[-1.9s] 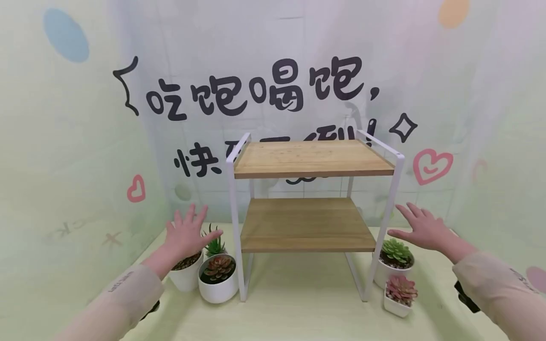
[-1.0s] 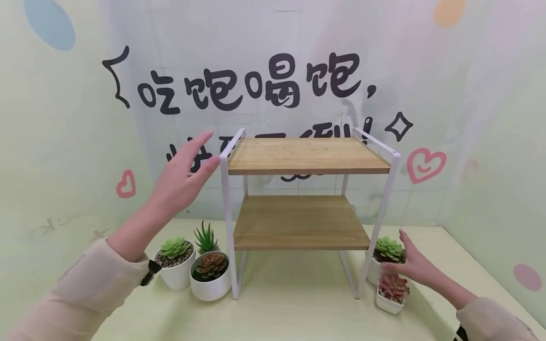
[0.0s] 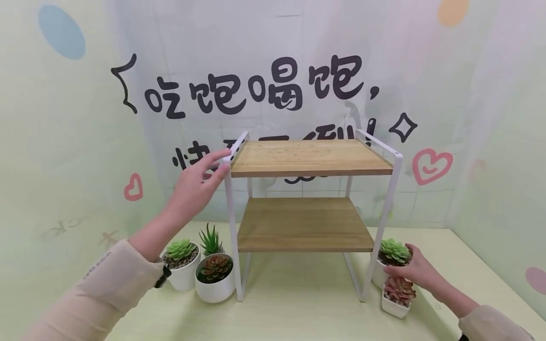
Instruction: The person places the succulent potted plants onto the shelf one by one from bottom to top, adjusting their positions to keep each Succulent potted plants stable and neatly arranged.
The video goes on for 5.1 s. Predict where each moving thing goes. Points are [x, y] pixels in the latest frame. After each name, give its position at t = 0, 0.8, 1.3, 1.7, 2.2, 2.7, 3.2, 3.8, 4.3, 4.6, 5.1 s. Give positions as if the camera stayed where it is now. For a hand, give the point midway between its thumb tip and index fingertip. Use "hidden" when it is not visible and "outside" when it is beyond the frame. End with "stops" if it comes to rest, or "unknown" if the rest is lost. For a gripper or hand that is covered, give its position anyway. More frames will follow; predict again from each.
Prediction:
green succulent in tapered white pot: [392, 263] [392, 264] [399, 256] [428, 245] [407, 252] [328, 235] [283, 211] [265, 207] [260, 205] [257, 204] [255, 203]
right hand: [389, 255] [389, 255] [399, 246] [429, 235] [407, 240] [328, 222] [278, 198] [262, 194] [256, 193] stops

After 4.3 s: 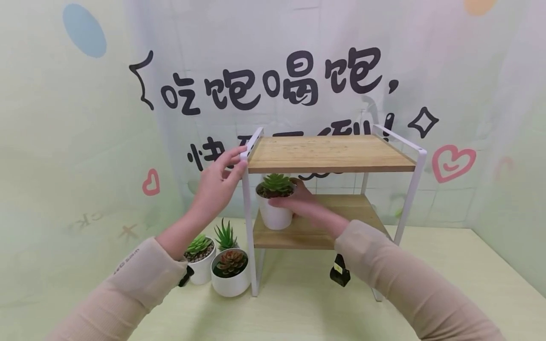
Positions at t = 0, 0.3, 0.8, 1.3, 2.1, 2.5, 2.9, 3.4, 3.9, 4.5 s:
right hand: [271, 189] [269, 188] [268, 187] [272, 189] [348, 245] [408, 275] unknown

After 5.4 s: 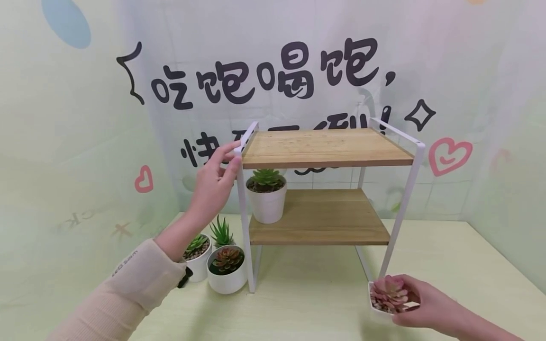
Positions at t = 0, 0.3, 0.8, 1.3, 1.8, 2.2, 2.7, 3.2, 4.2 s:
pink succulent in small square white pot: [388, 297] [378, 288] [352, 247] [324, 209] [313, 201] stops
right hand: [381, 298] [370, 289] [346, 243] [316, 207] [307, 202] [308, 200] [308, 197] [307, 198] [347, 222]

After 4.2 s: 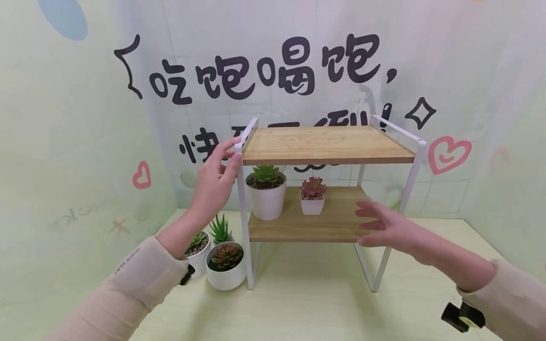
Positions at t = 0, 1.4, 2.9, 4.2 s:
left hand: [235, 145] [235, 145] [179, 213] [183, 245]
right hand: [347, 220] [402, 149] stops

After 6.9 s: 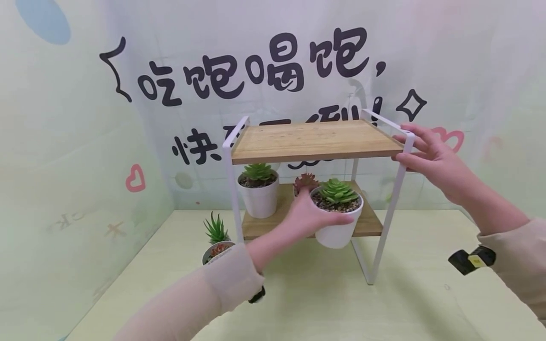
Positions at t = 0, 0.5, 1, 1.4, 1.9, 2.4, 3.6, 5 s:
green succulent in tapered white pot: [336, 214] [348, 204] [352, 199] [352, 197] [353, 193] [355, 190] stops
left hand: [325, 198] [341, 192] [338, 185] [337, 185] [338, 183] [338, 179] [290, 161] [224, 137]

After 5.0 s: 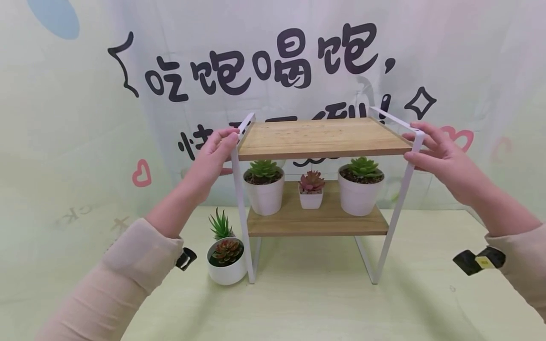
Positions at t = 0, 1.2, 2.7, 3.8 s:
reddish-brown succulent in wide round white pot: [227, 261] [227, 261] [213, 259] [210, 257]
right hand: [398, 139] [226, 287] [217, 258] [211, 254]

